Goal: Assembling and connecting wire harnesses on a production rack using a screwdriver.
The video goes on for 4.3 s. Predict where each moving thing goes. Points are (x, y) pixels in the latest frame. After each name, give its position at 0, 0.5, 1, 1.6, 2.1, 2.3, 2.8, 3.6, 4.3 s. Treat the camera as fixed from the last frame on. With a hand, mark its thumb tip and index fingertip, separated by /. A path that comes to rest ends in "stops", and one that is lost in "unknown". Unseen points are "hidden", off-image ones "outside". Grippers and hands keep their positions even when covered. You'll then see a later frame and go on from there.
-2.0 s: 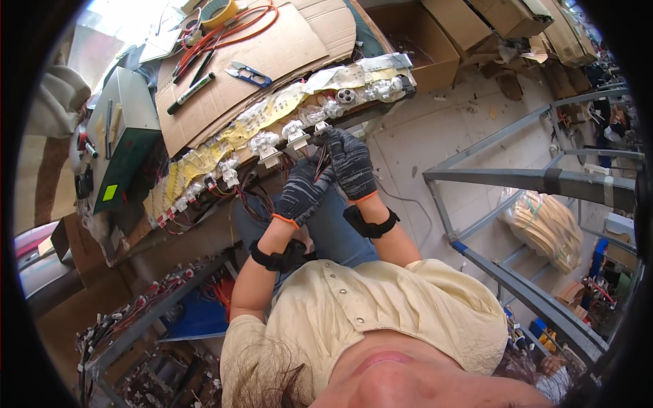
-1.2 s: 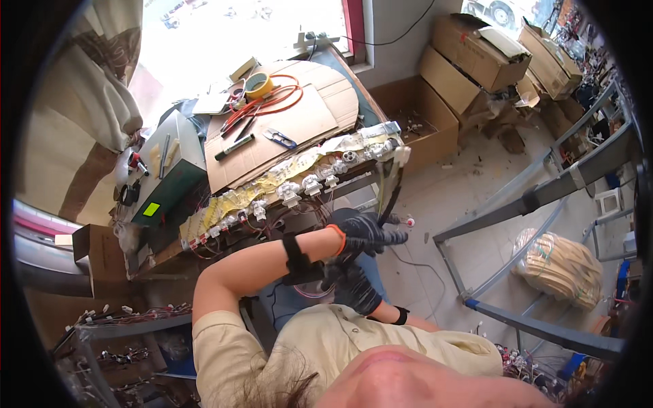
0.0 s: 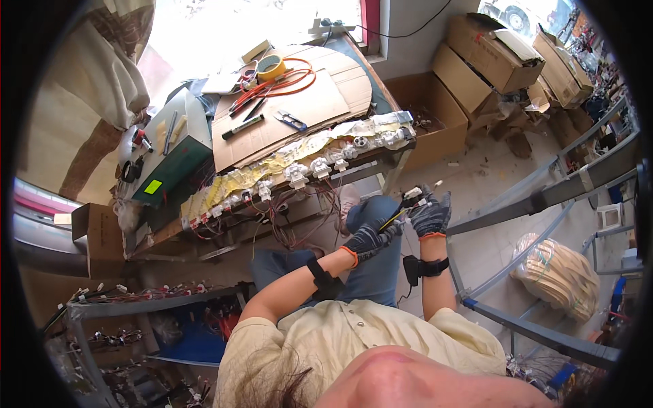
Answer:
black-sleeved wire harness with white connectors: (393, 217) (368, 212) (367, 212) (379, 205) (382, 205) (380, 206) (382, 199) (377, 192) (358, 195)
left hand: (398, 228)/(401, 227) (371, 213)/(380, 215) (366, 221)/(374, 216) (376, 223)/(379, 217) (364, 210)/(374, 212) (366, 210)/(375, 210) (375, 200)/(382, 202) (370, 203)/(374, 197) (375, 202)/(369, 188)
right hand: (435, 187)/(423, 183) (427, 160)/(420, 160) (410, 146)/(406, 151) (390, 161)/(389, 159) (398, 152)/(389, 156) (395, 151)/(388, 155) (383, 159)/(379, 156) (383, 150)/(381, 152) (363, 170)/(361, 163)

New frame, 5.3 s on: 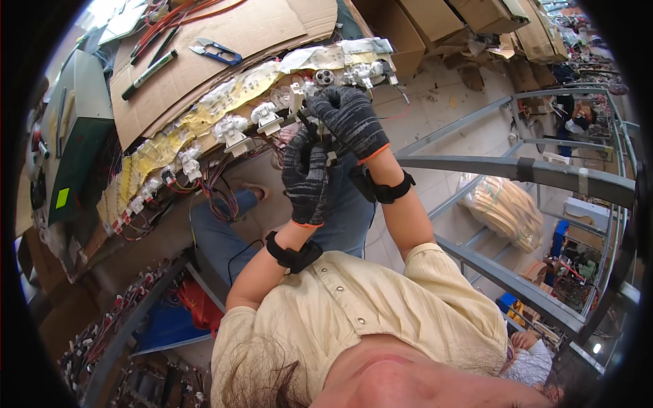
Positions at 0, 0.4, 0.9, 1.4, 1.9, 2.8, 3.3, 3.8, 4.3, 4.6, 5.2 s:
black-sleeved wire harness with white connectors: (312, 135) (320, 134) (336, 131) (321, 144) (320, 178) (307, 183) (303, 185) (321, 160) (308, 181) (286, 185) (274, 198)
black and green marker pen: (149, 74) (149, 74) (149, 74) (149, 74) (149, 74) (149, 74) (149, 74) (149, 74) (200, 118) (179, 150) (172, 177)
left hand: (316, 148)/(311, 131) (321, 149)/(316, 132) (338, 146)/(341, 128) (337, 154)/(337, 133) (214, 221)/(216, 215) (176, 187)/(175, 188) (174, 190)/(171, 192) (145, 160)/(130, 142) (181, 146)/(180, 132) (197, 240)/(195, 230) (178, 200)/(168, 190)
right hand: (313, 103)/(318, 108) (335, 111)/(337, 97) (341, 87)/(344, 73) (329, 89)/(329, 65) (329, 70)/(338, 63) (333, 74)/(340, 63) (337, 69)/(337, 61) (345, 80)/(340, 57) (238, 183)/(233, 181) (172, 157)/(185, 149) (170, 174)/(182, 163)

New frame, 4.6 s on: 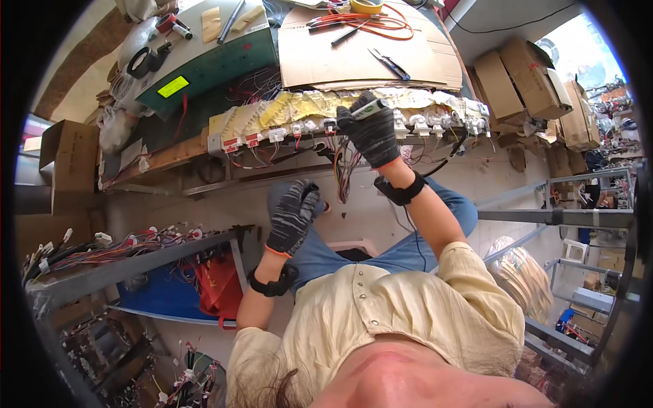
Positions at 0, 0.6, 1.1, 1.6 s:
black-sleeved wire harness with white connectors: (430, 171) (425, 174) (421, 185) (408, 189)
black and green marker pen: (362, 111) (363, 123) (365, 64) (365, 64)
left hand: (318, 195)/(318, 187) (333, 149)/(330, 136) (306, 122)/(265, 99) (332, 218)/(320, 197)
right hand: (338, 116)/(351, 116) (333, 126)/(344, 125) (330, 150)/(332, 154) (304, 201)/(305, 196)

